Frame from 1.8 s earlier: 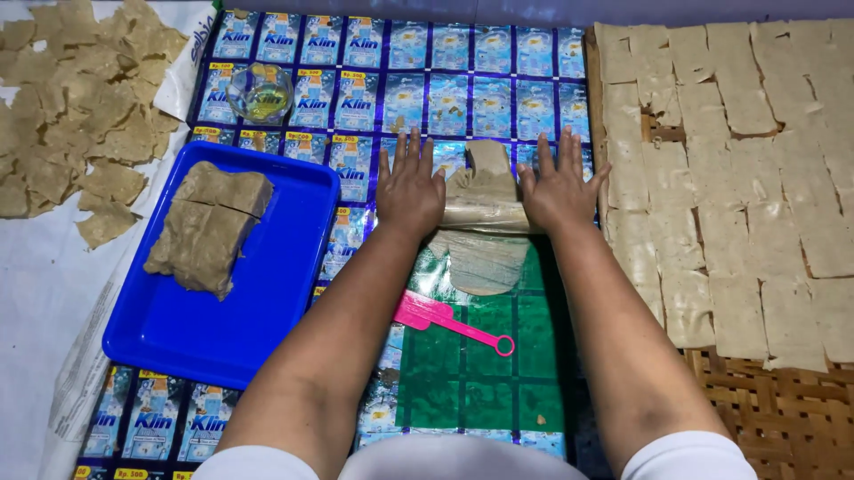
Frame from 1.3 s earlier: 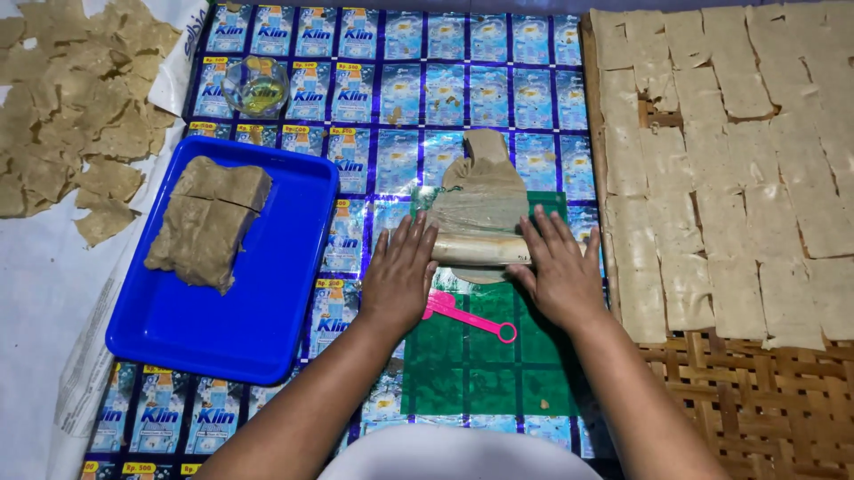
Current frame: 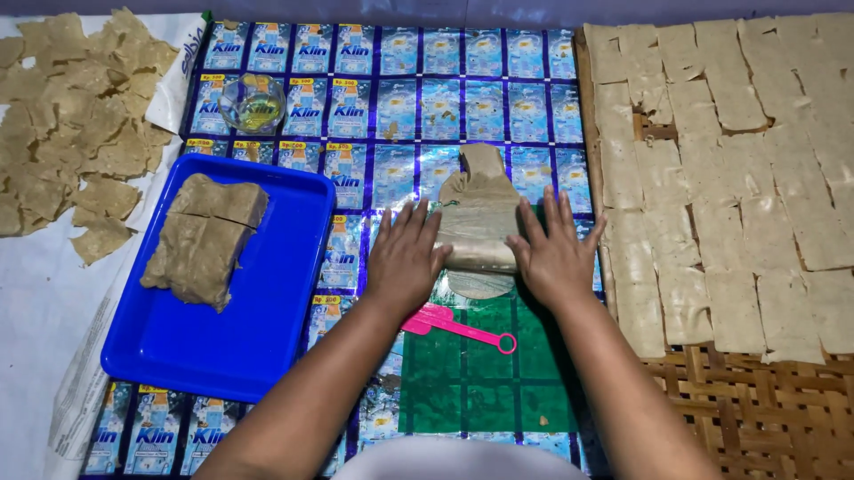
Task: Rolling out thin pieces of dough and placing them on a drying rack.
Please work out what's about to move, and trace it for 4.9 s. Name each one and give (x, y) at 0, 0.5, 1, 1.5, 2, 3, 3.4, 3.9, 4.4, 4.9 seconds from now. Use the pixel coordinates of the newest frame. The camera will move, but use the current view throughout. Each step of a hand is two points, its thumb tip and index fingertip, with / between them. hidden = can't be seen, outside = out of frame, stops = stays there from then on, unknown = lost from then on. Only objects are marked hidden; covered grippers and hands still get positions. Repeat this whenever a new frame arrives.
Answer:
wooden rolling pin: (479, 256) (481, 196) (481, 201) (478, 210) (480, 247) (475, 244) (475, 268) (469, 269) (464, 287) (455, 267)
left hand: (450, 246)/(438, 212) (436, 214)/(443, 176) (434, 219)/(442, 183) (436, 171)/(426, 146) (439, 254)/(429, 219) (436, 218)/(424, 213) (436, 248)/(428, 217) (434, 251)/(425, 217) (422, 285)/(412, 248) (404, 283)/(403, 247)
right hand: (511, 235)/(522, 203) (531, 215)/(526, 177) (521, 223)/(518, 189) (519, 166)/(531, 138) (518, 253)/(541, 211) (522, 220)/(530, 197) (515, 236)/(518, 210) (510, 242)/(519, 210) (508, 273)/(515, 235) (519, 287)/(507, 249)

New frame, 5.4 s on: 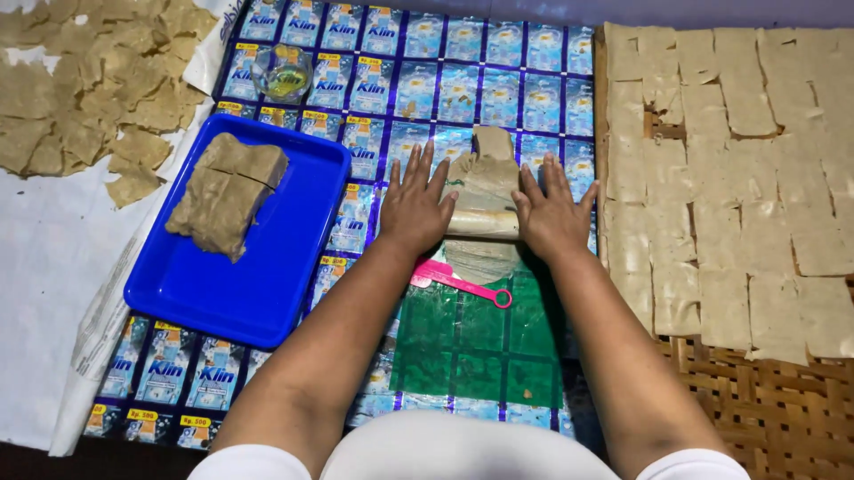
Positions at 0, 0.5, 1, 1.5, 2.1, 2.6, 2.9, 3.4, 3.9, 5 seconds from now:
wooden rolling pin: (482, 223) (483, 242) (461, 229) (371, 188) stops
pink plastic spatula: (455, 283) (455, 283) (435, 285) (451, 306) (594, 221) (576, 211) (562, 205) (516, 199) (487, 197) (544, 279)
left hand: (456, 193)/(446, 164) (455, 232)/(445, 196) (416, 273)/(399, 239) (368, 247)/(346, 220) stops
right hand: (516, 192)/(525, 171) (516, 243)/(537, 201) (449, 299)/(445, 283) (467, 305)/(459, 290) (590, 219)/(593, 219) (578, 210)/(576, 213) (562, 204)/(561, 207) (521, 204)/(518, 200) (493, 205)/(489, 199) (551, 277)/(546, 276)

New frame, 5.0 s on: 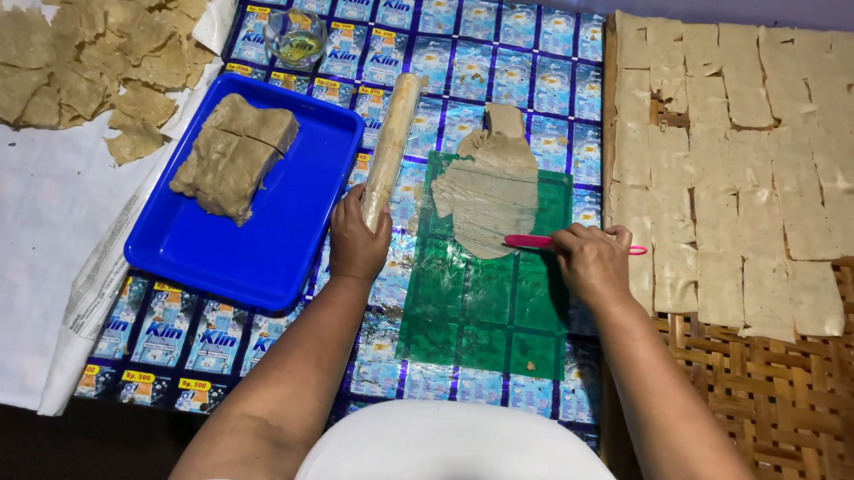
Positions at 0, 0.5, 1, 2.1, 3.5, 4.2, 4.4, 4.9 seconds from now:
pink plastic spatula: (560, 244) (509, 238) (543, 299) (459, 284) (522, 236) (492, 270) (482, 278) (482, 263)
left hand: (383, 211)/(365, 186) (383, 211)/(365, 186) (385, 211)/(367, 187) (406, 226)/(387, 192) (388, 219)/(388, 190) stops
right hand: (561, 251)/(556, 249) (505, 245)/(504, 243) (541, 291)/(535, 300) (456, 293)/(463, 286) (522, 238)/(530, 237) (489, 272)/(498, 269) (479, 282)/(489, 278) (479, 264)/(491, 259)

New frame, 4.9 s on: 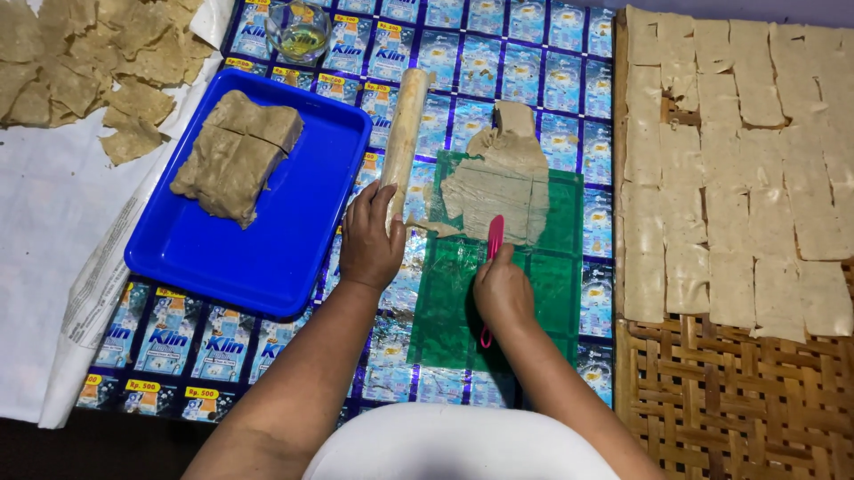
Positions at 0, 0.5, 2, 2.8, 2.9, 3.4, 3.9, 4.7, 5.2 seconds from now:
pink plastic spatula: (492, 261) (499, 221) (565, 165) (562, 204) (562, 204) (541, 235) (556, 263) (573, 271) (586, 280)
thin rectangular dough piece: hidden hidden (511, 216) (511, 216) (511, 216) (513, 223) (490, 234) (498, 252) (519, 281)
left hand: (397, 217)/(396, 188) (399, 219)/(398, 188) (398, 220)/(399, 190) (403, 221)/(398, 192) (414, 227)/(407, 195) (461, 200)/(483, 210) (453, 202)/(474, 219) (504, 255)/(508, 247) (538, 268)/(548, 268)
right hand: (491, 262)/(502, 258) (498, 221)/(506, 220) (581, 156)/(568, 170) (574, 206)/(577, 218) (571, 208)/(576, 217) (548, 238)/(550, 247) (566, 288)/(570, 257) (573, 280)/(566, 263) (580, 262)/(523, 271)

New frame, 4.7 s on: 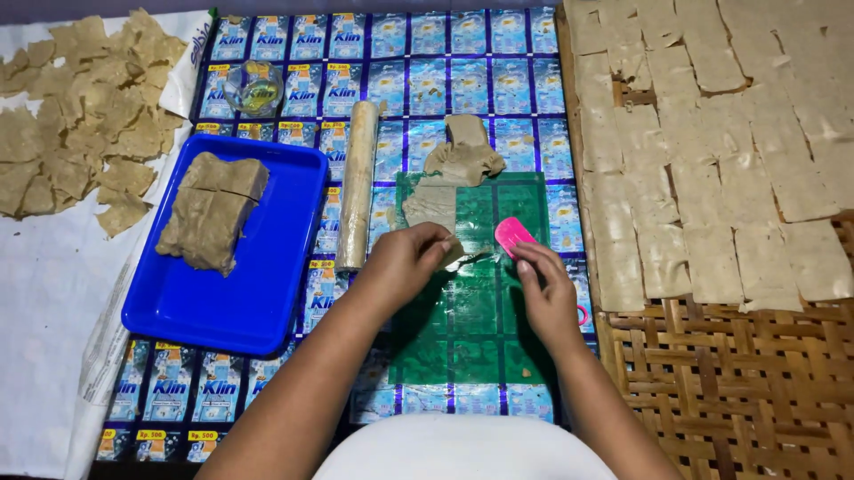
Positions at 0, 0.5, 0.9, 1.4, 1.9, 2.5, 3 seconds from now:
thin rectangular dough piece: (448, 251) (469, 275) (464, 275) (552, 310) (650, 331) outside outside
left hand: (445, 252)/(450, 244) (462, 258)/(475, 256) (470, 272)/(478, 273) (555, 296)/(561, 292) (630, 321)/(638, 275) (503, 293)/(503, 260) (489, 284)/(487, 252)
right hand: (522, 265)/(512, 250) (521, 246)/(474, 265) (514, 292)/(498, 291) (595, 282)/(566, 289) (683, 308)/(661, 311) outside outside

